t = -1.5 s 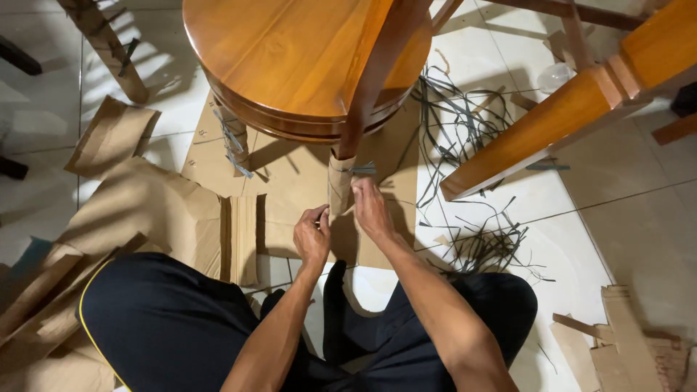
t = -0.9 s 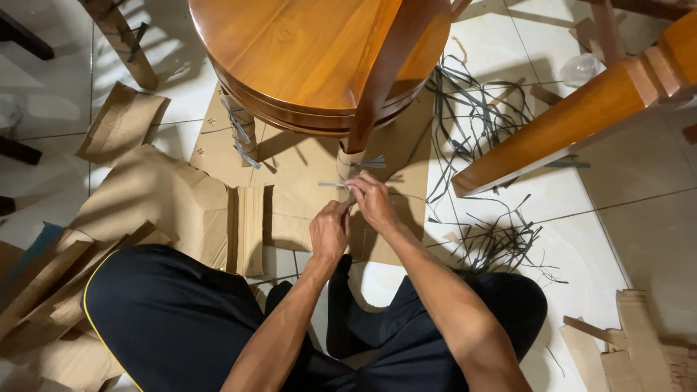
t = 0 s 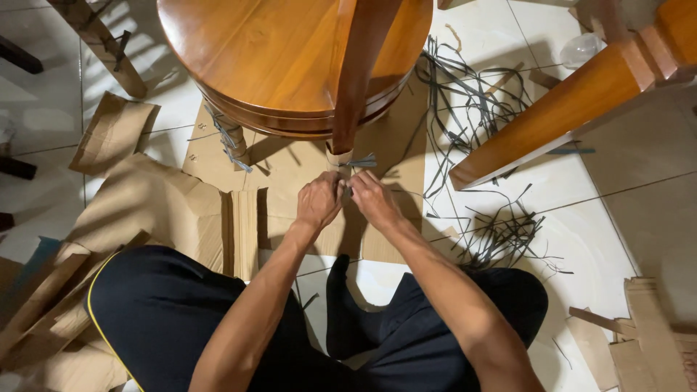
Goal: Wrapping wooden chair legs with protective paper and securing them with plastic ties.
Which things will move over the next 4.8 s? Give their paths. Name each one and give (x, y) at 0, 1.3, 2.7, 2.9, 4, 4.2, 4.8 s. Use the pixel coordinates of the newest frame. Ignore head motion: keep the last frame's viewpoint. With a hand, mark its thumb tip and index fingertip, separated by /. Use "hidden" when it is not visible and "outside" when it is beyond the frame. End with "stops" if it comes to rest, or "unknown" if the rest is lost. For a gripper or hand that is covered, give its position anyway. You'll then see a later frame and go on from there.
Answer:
left hand: (342, 183)/(338, 186) (320, 181)/(323, 180) (344, 181)/(344, 189) (345, 183)/(346, 185) (346, 178)/(343, 178) stops
right hand: (355, 189)/(351, 187) (367, 165)/(364, 163) (355, 176)/(355, 178) (355, 175)/(353, 177) (352, 188)/(352, 181) (351, 182)/(351, 176) (346, 177)/(348, 173)

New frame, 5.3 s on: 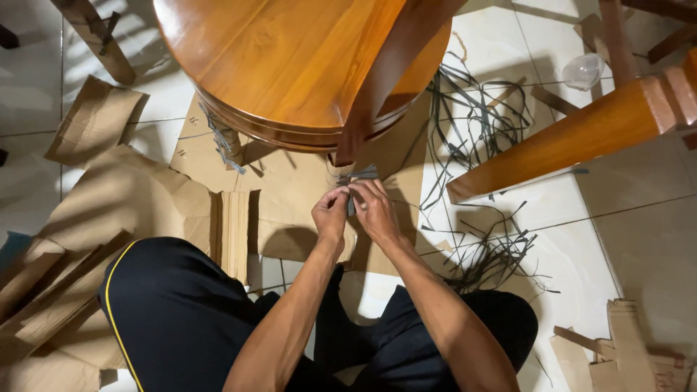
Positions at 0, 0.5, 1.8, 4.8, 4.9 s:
left hand: (348, 188)/(346, 186) (349, 192)/(346, 185) (343, 195)/(342, 194) (307, 282)/(308, 278) (308, 282)/(308, 276)
right hand: (354, 197)/(348, 187) (354, 185)/(349, 184) (373, 187)/(372, 187) unknown

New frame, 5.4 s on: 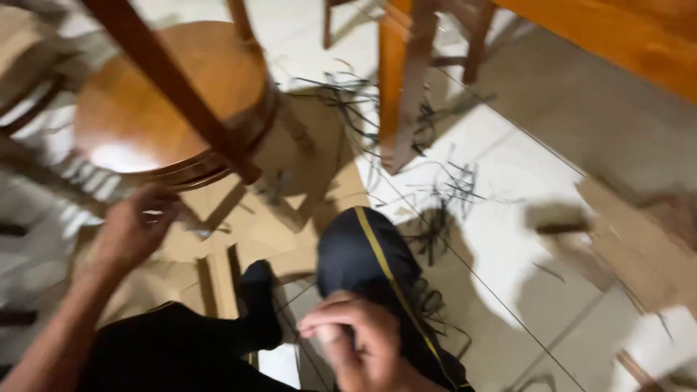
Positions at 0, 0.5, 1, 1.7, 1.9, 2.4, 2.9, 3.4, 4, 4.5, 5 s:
gray plastic tie: hidden hidden hidden hidden hidden hidden hidden (437, 216) (376, 181) (216, 168) (224, 169)
left hand: (173, 214)/(173, 197) (225, 230)/(232, 221) (204, 250)/(212, 245) (193, 242)/(201, 239) (200, 240)/(206, 235) (190, 247)/(197, 240) (191, 257)/(198, 253) (191, 251)/(196, 247) (215, 227)/(219, 210) (209, 180)/(209, 157) (173, 196)/(180, 199)
right hand: (321, 328)/(312, 325) (393, 236)/(395, 223) (408, 231)/(407, 211) (432, 217)/(429, 215) (412, 224)/(417, 229) (425, 217)/(427, 220) (412, 213)/(414, 202) (431, 217)/(435, 218) (379, 183)/(375, 177) (242, 187)/(238, 187) (283, 144)/(288, 153)

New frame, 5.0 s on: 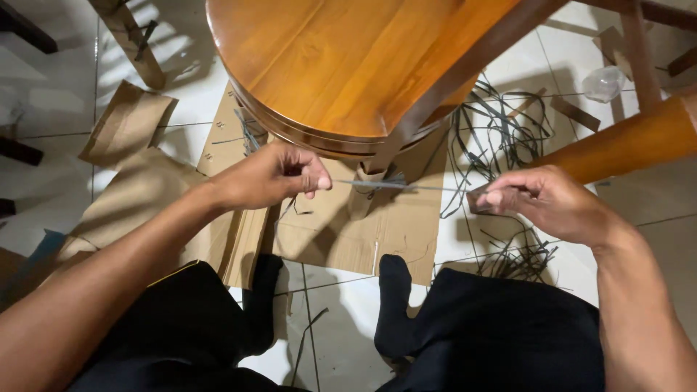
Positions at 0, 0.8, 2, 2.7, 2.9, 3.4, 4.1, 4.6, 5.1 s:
gray plastic tie: (397, 186) (385, 227) (445, 216) (410, 202) (427, 193) (401, 202) (358, 216) (361, 224) (363, 221)
left hand: (320, 186)/(325, 192) (362, 246)/(359, 234) (363, 195)/(356, 203) (339, 195)/(339, 182) (337, 168)/(334, 166) (361, 170)/(363, 169) (351, 210)/(350, 215) (360, 217)/(360, 218) (359, 218)/(359, 220)
right hand: (490, 202)/(475, 205) (412, 238)/(404, 246) (542, 248)/(524, 244) (435, 216)/(432, 215) (444, 204)/(442, 206) (374, 197)/(373, 191) (373, 213)/(368, 212) (356, 232)/(350, 230) (371, 223)/(370, 222)

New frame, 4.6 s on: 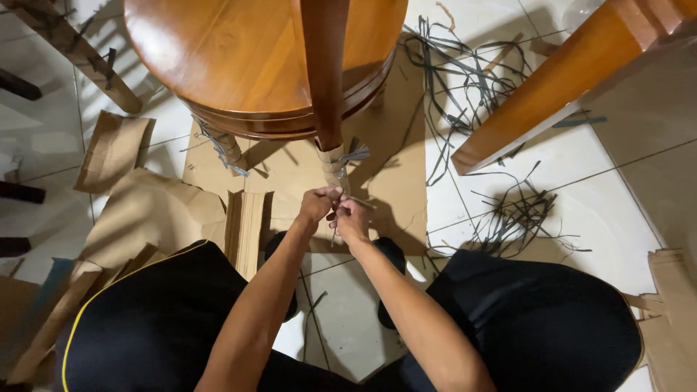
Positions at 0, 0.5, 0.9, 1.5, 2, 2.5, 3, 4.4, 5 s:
gray plastic tie: (344, 199) (344, 196) (342, 200) (345, 189) (344, 203) (341, 206) (344, 187) stops
right hand: (340, 208)/(335, 207) (350, 194)/(350, 194) (350, 203)/(344, 201) (350, 183)/(343, 179) (350, 200)/(349, 194) (343, 191)/(342, 196) (358, 166)/(357, 165) (351, 177)/(348, 182) (352, 176)/(353, 185)

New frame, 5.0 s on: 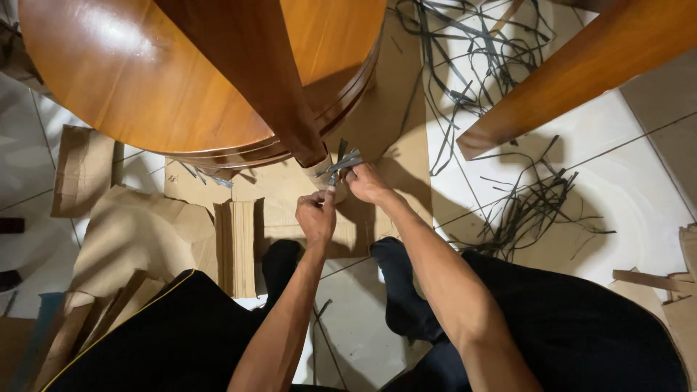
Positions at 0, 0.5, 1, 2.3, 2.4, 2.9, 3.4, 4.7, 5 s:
left hand: (330, 193)/(328, 198) (339, 191)/(334, 192) (337, 191)/(336, 188) (339, 185)/(333, 183) (338, 185)/(332, 183) (338, 185)/(333, 183) (334, 186)/(335, 182) (324, 189)/(326, 191) (320, 198)/(318, 199)
right hand: (347, 175)/(349, 183) (349, 173)/(348, 167) (351, 170)/(353, 177) (343, 184)/(342, 177) (342, 184)/(341, 177) (339, 186)/(338, 180) (340, 191)/(334, 188) (351, 169)/(346, 171) (369, 167)/(372, 165)

